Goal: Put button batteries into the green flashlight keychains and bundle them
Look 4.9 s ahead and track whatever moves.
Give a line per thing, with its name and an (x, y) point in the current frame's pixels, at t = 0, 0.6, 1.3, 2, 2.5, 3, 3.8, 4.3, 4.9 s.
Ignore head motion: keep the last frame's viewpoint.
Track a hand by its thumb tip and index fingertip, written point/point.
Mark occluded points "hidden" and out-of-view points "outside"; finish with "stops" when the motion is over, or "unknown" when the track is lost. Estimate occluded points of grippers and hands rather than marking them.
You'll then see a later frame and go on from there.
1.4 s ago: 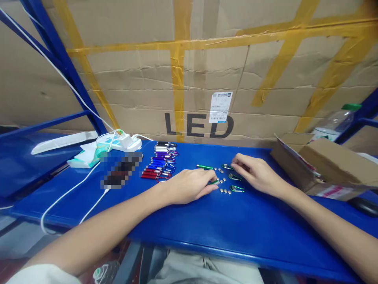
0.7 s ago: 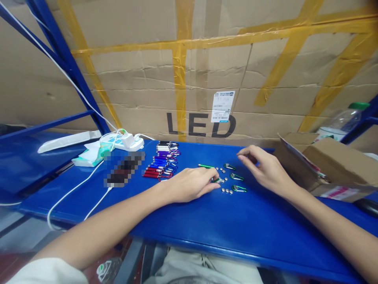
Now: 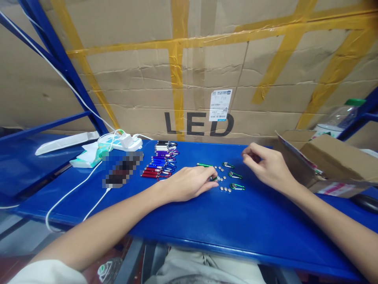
left hand: (217, 185)/(212, 182) (217, 184)/(213, 181) (216, 190)/(216, 185) (216, 188)/(219, 184) (216, 188)/(218, 184) (216, 188)/(219, 184) (215, 187)/(217, 182) (214, 189)/(217, 185) (215, 188)/(219, 186)
right hand: (244, 156)/(246, 160) (237, 160)/(249, 170) (238, 186)/(241, 188) (232, 191)/(231, 191) (228, 187)/(234, 191) (225, 183)/(231, 188) (233, 188)/(230, 188) (234, 188)/(233, 189) (234, 178)/(234, 177)

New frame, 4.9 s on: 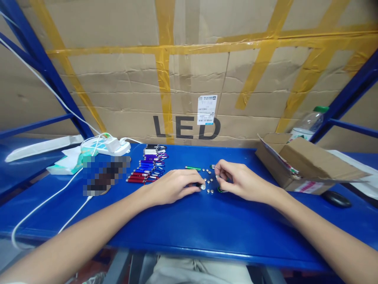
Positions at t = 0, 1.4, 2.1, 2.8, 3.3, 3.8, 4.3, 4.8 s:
silver button battery: hidden (213, 166) (204, 184) (204, 185) (204, 182) hidden hidden hidden
left hand: (201, 191)/(205, 189) (202, 190)/(207, 188) (206, 194)/(202, 191) (207, 196)/(202, 190) (206, 190)/(204, 184) stops
right hand: (220, 180)/(220, 179) (217, 170)/(216, 169) (207, 185)/(207, 186) (204, 185)/(206, 186) (208, 185)/(206, 181) (208, 189)/(204, 186) (212, 185)/(205, 184) (212, 192)/(214, 194)

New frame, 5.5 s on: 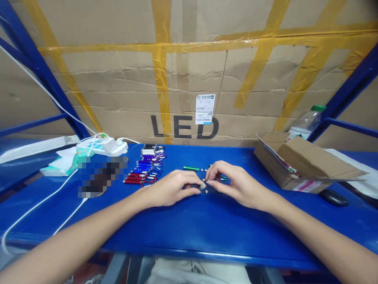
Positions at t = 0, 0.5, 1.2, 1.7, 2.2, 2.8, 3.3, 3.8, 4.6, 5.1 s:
left hand: (202, 193)/(206, 191) (202, 194)/(204, 195) (202, 194)/(203, 196) (201, 193)/(205, 191) (200, 192)/(203, 188) (202, 194)/(202, 190) (203, 191)/(203, 188) (203, 187)/(205, 187) (205, 185)/(202, 188) (201, 183)/(200, 179)
right hand: (210, 182)/(212, 182) (203, 190)/(208, 189) (207, 193)/(206, 194) (208, 193)/(208, 192) (209, 184)/(210, 188) (206, 188)/(207, 191) (217, 187)/(224, 191) (208, 180)/(208, 183) (213, 183)/(205, 185) (209, 182)/(206, 182)

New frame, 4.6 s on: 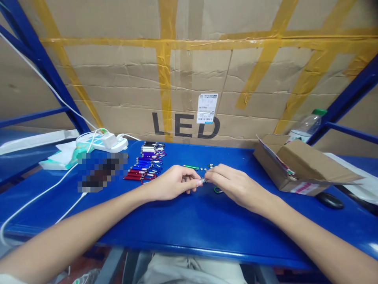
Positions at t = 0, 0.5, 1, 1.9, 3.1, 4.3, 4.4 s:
left hand: (204, 183)/(201, 187) (201, 181)/(200, 178) (200, 178)/(201, 176) (201, 180)/(201, 178) stops
right hand: (213, 181)/(205, 184) (209, 181)/(206, 181) (205, 178)/(208, 181) stops

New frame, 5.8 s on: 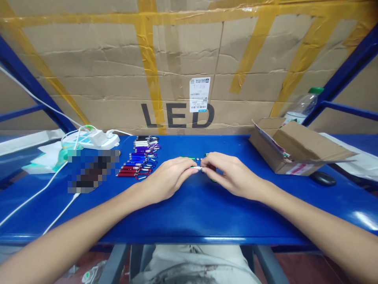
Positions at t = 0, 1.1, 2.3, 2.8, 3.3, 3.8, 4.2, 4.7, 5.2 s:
green flashlight body: (195, 167) (196, 167) (186, 165) (184, 160) (188, 164) (192, 167) (194, 168) (195, 167) (186, 162)
green end cap with carabiner: (214, 180) (214, 180) (214, 180) (216, 179) (205, 163) (203, 165) (203, 165) (203, 165) (204, 160)
left hand: (197, 170)/(199, 172) (198, 171)/(197, 171) (195, 167)/(194, 162) (193, 160)/(193, 161) (196, 166)/(197, 165) (198, 169)/(199, 174) (198, 168)/(197, 177) (199, 167)/(197, 178) (194, 163)/(195, 161)
right hand: (204, 170)/(203, 173) (200, 167)/(205, 168) (210, 159)/(211, 162) (218, 182)/(224, 182) (209, 164)/(203, 161) (207, 168)/(198, 164) (208, 167)/(197, 165) (207, 167)/(196, 165) (207, 162)/(200, 160)

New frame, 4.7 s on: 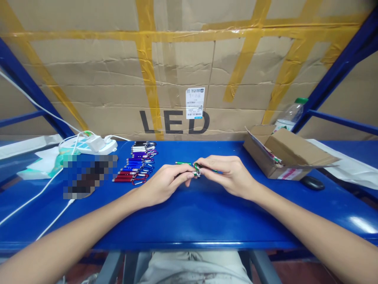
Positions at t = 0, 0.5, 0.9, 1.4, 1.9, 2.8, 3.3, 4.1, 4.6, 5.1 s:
green flashlight body: (190, 172) (182, 167) (184, 187) (187, 194) stops
green end cap with carabiner: (197, 170) (199, 165) (203, 190) (205, 195) stops
green flashlight body: (186, 175) (186, 175) (186, 175) (185, 175) (185, 175) (188, 171) (186, 167) (186, 164) (189, 171) (189, 173)
left hand: (194, 172)/(193, 183) (190, 168)/(190, 166) (195, 190)/(192, 188) (193, 186)/(189, 185) (183, 176)/(182, 174) (186, 172)/(191, 168) (188, 170)/(190, 168) (186, 170)/(190, 164) (192, 175)/(191, 171) (191, 176)/(190, 173)
right hand: (201, 172)/(191, 170) (202, 167)/(196, 165) (202, 186)/(213, 192) (200, 176)/(215, 185) (201, 176)/(192, 173) (197, 177)/(193, 177) (200, 167)/(200, 170) (203, 166)/(196, 163) (203, 164)/(202, 164) (203, 165)/(202, 165)

